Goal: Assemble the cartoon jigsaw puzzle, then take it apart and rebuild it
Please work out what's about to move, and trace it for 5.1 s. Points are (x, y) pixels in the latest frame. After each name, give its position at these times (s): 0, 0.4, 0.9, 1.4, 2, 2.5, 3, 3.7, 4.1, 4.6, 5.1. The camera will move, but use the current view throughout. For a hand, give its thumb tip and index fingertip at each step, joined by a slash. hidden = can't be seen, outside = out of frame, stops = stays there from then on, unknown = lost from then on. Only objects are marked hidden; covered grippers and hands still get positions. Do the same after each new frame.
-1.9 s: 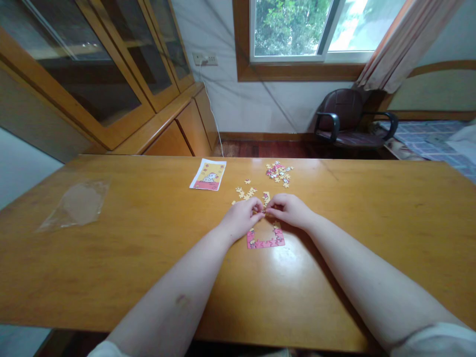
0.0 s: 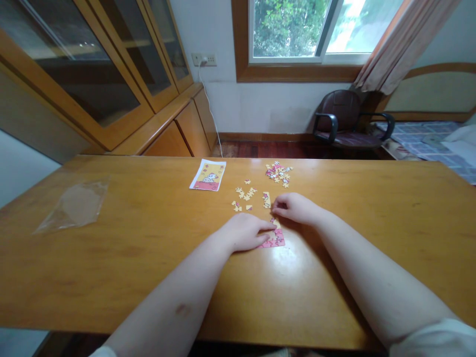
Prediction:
small yellow jigsaw piece: (242, 194) (242, 194) (242, 194) (242, 194) (242, 194) (242, 194) (242, 194) (241, 195) (241, 199) (240, 202) (255, 202)
left hand: (267, 237)/(278, 229) (267, 236)/(278, 229) (247, 199)/(248, 200) (234, 189)/(238, 193) (232, 188)/(236, 193) (235, 191)/(237, 194) (234, 196)/(236, 194) (241, 201)/(241, 194) (241, 202)/(241, 198) (242, 206)/(241, 203) (256, 201)/(250, 201)
right hand: (274, 211)/(274, 213) (271, 207)/(270, 209) (271, 208)/(268, 201) (281, 190)/(280, 190) (290, 182)/(286, 191) (288, 182)/(286, 194) (287, 183)/(285, 194) (286, 183)/(285, 194) (286, 184)/(285, 194) (286, 185)/(285, 194) (268, 206)/(268, 205)

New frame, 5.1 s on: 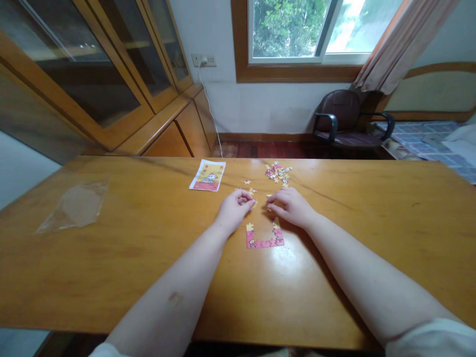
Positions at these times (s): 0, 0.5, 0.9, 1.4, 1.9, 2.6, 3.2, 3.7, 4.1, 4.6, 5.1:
small yellow jigsaw piece: (254, 202) (264, 208) (265, 207) (273, 212) (274, 214) (282, 198) (280, 196) (280, 196) hidden hidden hidden
left hand: (256, 201)/(250, 201) (264, 205)/(252, 205) (263, 206)/(253, 207) (257, 205)/(255, 201) (256, 205)/(255, 202) (226, 193)/(229, 190) (232, 214)/(231, 213) (240, 205)/(245, 198) (244, 203)/(248, 195) (245, 202)/(248, 195) (244, 203)/(243, 202)
right hand: (268, 206)/(268, 205) (266, 212)/(267, 206) (269, 211)/(267, 206) (281, 215)/(277, 211) (283, 217)/(279, 213) (288, 202)/(286, 198) (283, 197)/(280, 196) (281, 197)/(280, 197) (280, 197)/(279, 198) stops

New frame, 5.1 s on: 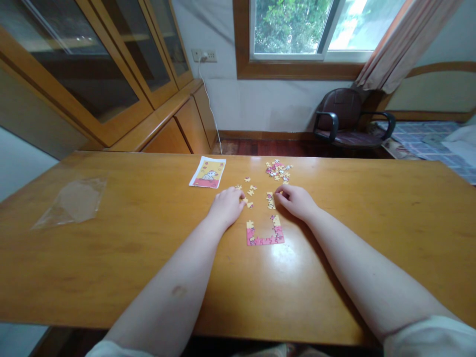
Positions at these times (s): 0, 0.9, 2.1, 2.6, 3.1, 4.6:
small yellow jigsaw piece: (245, 199) (265, 206) (274, 212) (273, 213) (273, 215) (275, 217)
left hand: (244, 201)/(243, 200) (263, 205)/(259, 205) (269, 225)/(271, 208) stops
right hand: (279, 196)/(277, 197) (269, 209)/(268, 205) (282, 215)/(278, 212) (277, 215)/(276, 212) (276, 213)/(275, 213) (275, 210)/(274, 209)

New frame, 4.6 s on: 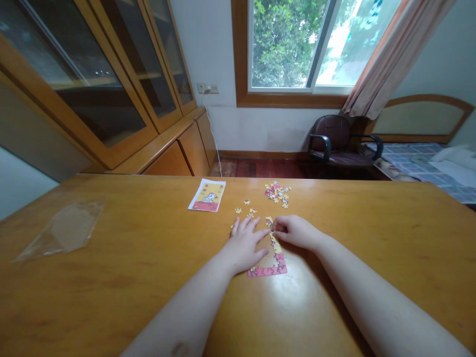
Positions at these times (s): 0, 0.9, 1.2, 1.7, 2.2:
left hand: (267, 252)/(270, 230) (268, 253)/(273, 234) (259, 244)/(259, 237) (261, 266)/(259, 251) (236, 223)/(238, 223)
right hand: (276, 234)/(274, 232) (279, 223)/(275, 224) (277, 224)/(270, 223) stops

